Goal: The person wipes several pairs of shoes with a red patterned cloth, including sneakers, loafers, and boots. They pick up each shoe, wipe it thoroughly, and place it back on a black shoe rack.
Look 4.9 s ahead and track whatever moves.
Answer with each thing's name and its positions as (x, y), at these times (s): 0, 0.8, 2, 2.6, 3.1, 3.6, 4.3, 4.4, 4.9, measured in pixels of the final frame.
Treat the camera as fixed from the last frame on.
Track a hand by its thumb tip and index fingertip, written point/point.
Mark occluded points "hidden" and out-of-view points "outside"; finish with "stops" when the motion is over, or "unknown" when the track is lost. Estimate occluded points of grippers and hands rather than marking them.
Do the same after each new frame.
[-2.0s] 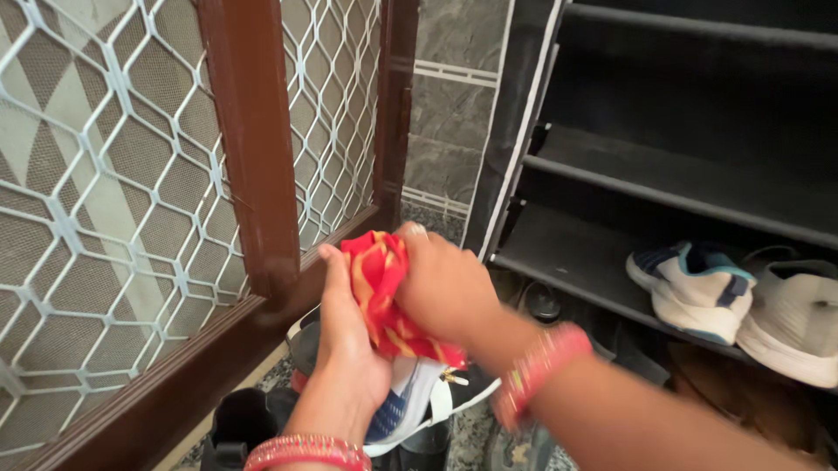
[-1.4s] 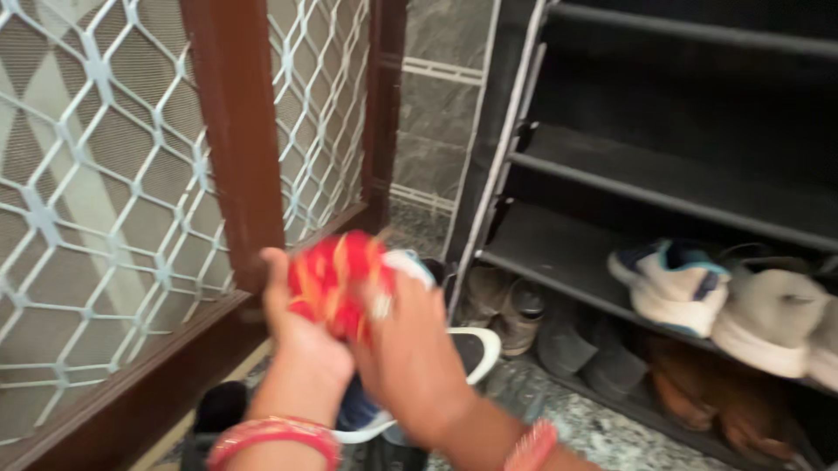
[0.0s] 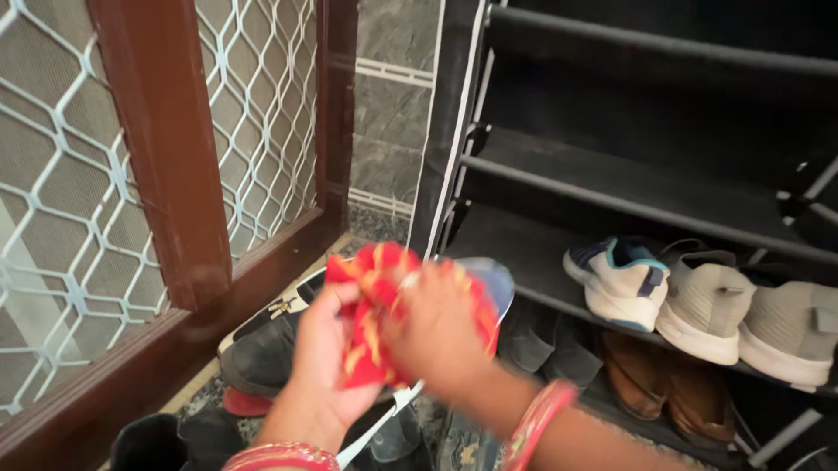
red cloth with yellow stripes: (380, 314) outside outside (736, 385) (718, 384) (718, 377) (728, 398) (739, 388) (572, 382)
blue and white sneaker: (439, 321) outside (605, 271) (562, 289) (579, 272) (601, 268) (597, 267) (601, 264) (572, 264)
right hand: (394, 310)/(406, 266) outside outside/(823, 263) (696, 308)/(690, 266) (687, 305)/(683, 266) (699, 296)/(693, 261) (692, 314)/(689, 259) (693, 313)/(688, 257) (517, 294)/(517, 267)

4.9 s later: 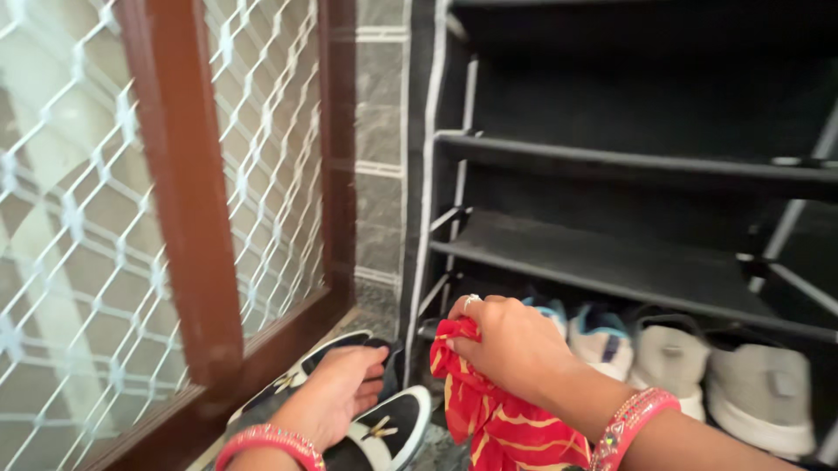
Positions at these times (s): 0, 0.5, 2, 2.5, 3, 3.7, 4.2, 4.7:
red cloth with yellow stripes: (498, 416) (405, 462) (374, 338) (387, 381) (394, 371) (429, 365) (360, 310) (335, 262)
black and white tassel loafer: (377, 434) (363, 461) (265, 431) (296, 383) (295, 379) (296, 379) (324, 361) (312, 374)
left hand: (382, 349)/(383, 356) (352, 412)/(358, 429) (260, 315)/(339, 311) (242, 301)/(352, 300) (232, 305)/(341, 304) (254, 298)/(361, 303) (239, 325)/(315, 306) (246, 325)/(329, 306)
right hand: (455, 347)/(459, 325) (375, 427)/(380, 403) (319, 377)/(312, 339) (370, 322)/(354, 295) (419, 335)/(374, 311) (375, 280)/(392, 279) (313, 389)/(295, 329) (345, 289)/(320, 264)

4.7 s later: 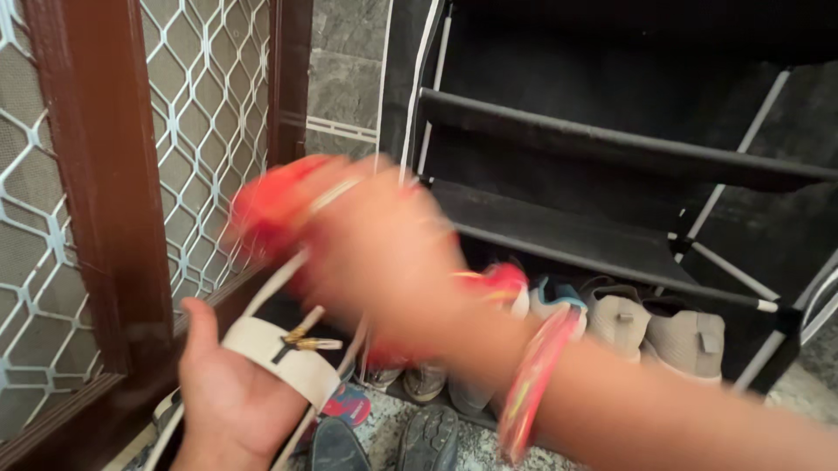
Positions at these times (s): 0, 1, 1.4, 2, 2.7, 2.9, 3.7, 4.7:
red cloth with yellow stripes: (314, 229) (318, 257) (309, 323) (409, 299) (406, 364) (240, 299) (324, 397) (385, 373)
black and white tassel loafer: (272, 360) (275, 357) (268, 337) (256, 390) (258, 381) (293, 383) (288, 418) (312, 304)
left hand: (192, 304)/(295, 282) (192, 307)/(274, 279) (184, 321)/(294, 302) (360, 326)/(381, 319) (379, 399)/(383, 385) (375, 431)/(384, 418) (252, 283)/(291, 272) (334, 290)/(358, 314)
right hand: (327, 261)/(294, 230) (321, 275)/(325, 230) (285, 372)/(301, 322) (301, 296)/(314, 263) (365, 342)/(358, 312) (241, 319)/(227, 278) (290, 335)/(293, 281) (337, 268)/(333, 283)

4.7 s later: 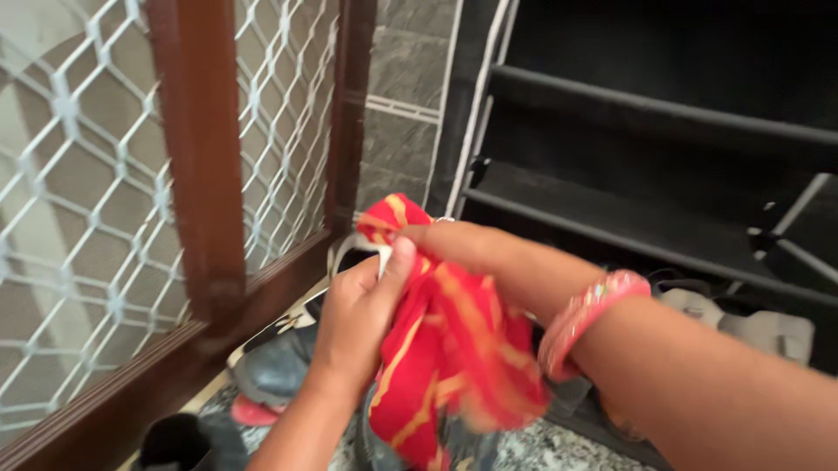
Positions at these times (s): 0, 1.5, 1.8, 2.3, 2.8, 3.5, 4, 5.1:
red cloth with yellow stripes: (439, 340) (491, 293) (380, 273) (503, 276) (512, 365) outside outside (645, 331)
black and white tassel loafer: (373, 268) (439, 338) (351, 251) (477, 366) (376, 318) (535, 258) (614, 227) (477, 273)
left hand: (396, 255)/(415, 282) (461, 286)/(484, 246) (342, 271)/(383, 266) (492, 340)/(515, 306) (402, 298)/(401, 266) (579, 251)/(579, 239) (659, 233)/(661, 218) (509, 277)/(521, 260)
right hand: (397, 235)/(390, 251) (449, 171)/(455, 161) (385, 314)/(381, 251) (464, 192)/(477, 180) (497, 307)/(494, 322) (832, 279)/(793, 239) outside (609, 291)/(594, 260)

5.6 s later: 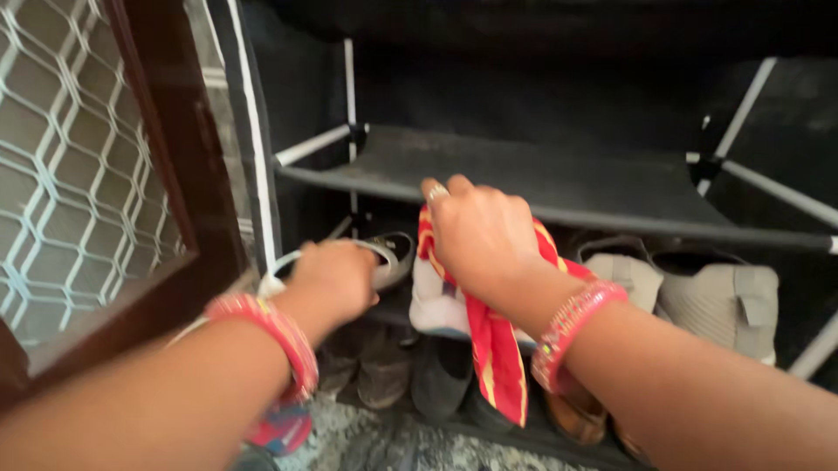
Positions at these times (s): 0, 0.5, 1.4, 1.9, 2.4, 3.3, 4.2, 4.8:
red cloth with yellow stripes: (495, 327) (493, 335) (491, 341) (488, 342) (471, 336) (256, 413) (302, 465) (267, 465)
black and white tassel loafer: (343, 268) (344, 283) (334, 259) (338, 257) (324, 263) stops
black and white tassel loafer: (120, 387) (120, 387) (120, 387) (120, 387) (120, 387) (120, 387) (177, 391) (154, 383)
left hand: (368, 286)/(364, 274) (323, 329)/(336, 291) (340, 277)/(348, 263) (347, 311)/(359, 244) (221, 333)/(244, 277) (99, 333)/(73, 308) (91, 330)/(78, 310) (90, 322)/(84, 304)
right hand: (449, 224)/(436, 197) (448, 231)/(439, 200) (442, 232)/(436, 203) (439, 229)/(437, 208) (414, 253)/(398, 202) (165, 359)/(175, 340) (242, 410)/(267, 404) (197, 366)/(228, 357)

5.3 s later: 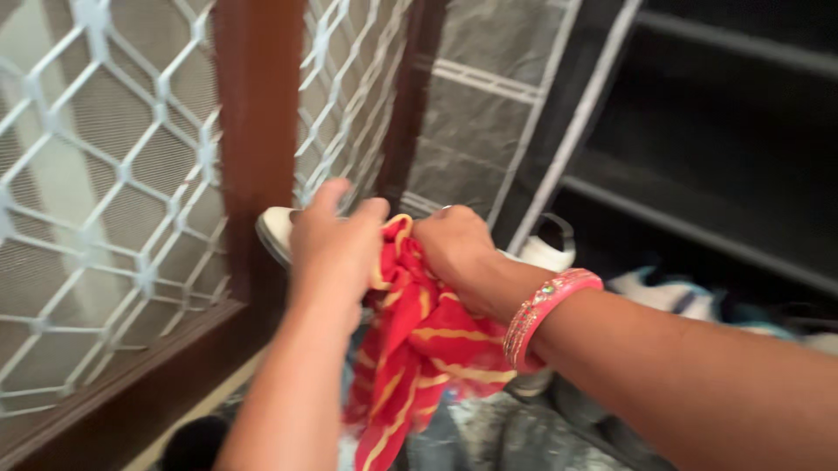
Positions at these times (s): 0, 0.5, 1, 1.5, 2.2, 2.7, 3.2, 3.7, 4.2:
red cloth with yellow stripes: (412, 340) (509, 368) (523, 412) (476, 420) (550, 248) (471, 315) (484, 363) (560, 338) (488, 355)
black and white tassel loafer: (334, 249) (371, 252) (412, 298) (433, 274) (392, 312) (405, 393) (340, 383) (441, 372) (397, 376)
left hand: (373, 210)/(334, 185) (345, 227)/(348, 231) (353, 223)/(324, 234) (393, 268)/(414, 293) (279, 250)/(405, 253) (338, 254)/(460, 252) (340, 234)/(462, 254) (407, 220)/(576, 256) (375, 244)/(504, 251)
right hand: (421, 230)/(420, 243) (461, 267)/(456, 274) (476, 337)/(484, 347) (475, 319)/(487, 318) (590, 98)/(580, 128) (417, 296)/(417, 268) (418, 261)/(417, 258) (500, 219)/(514, 224) (447, 254)/(460, 246)

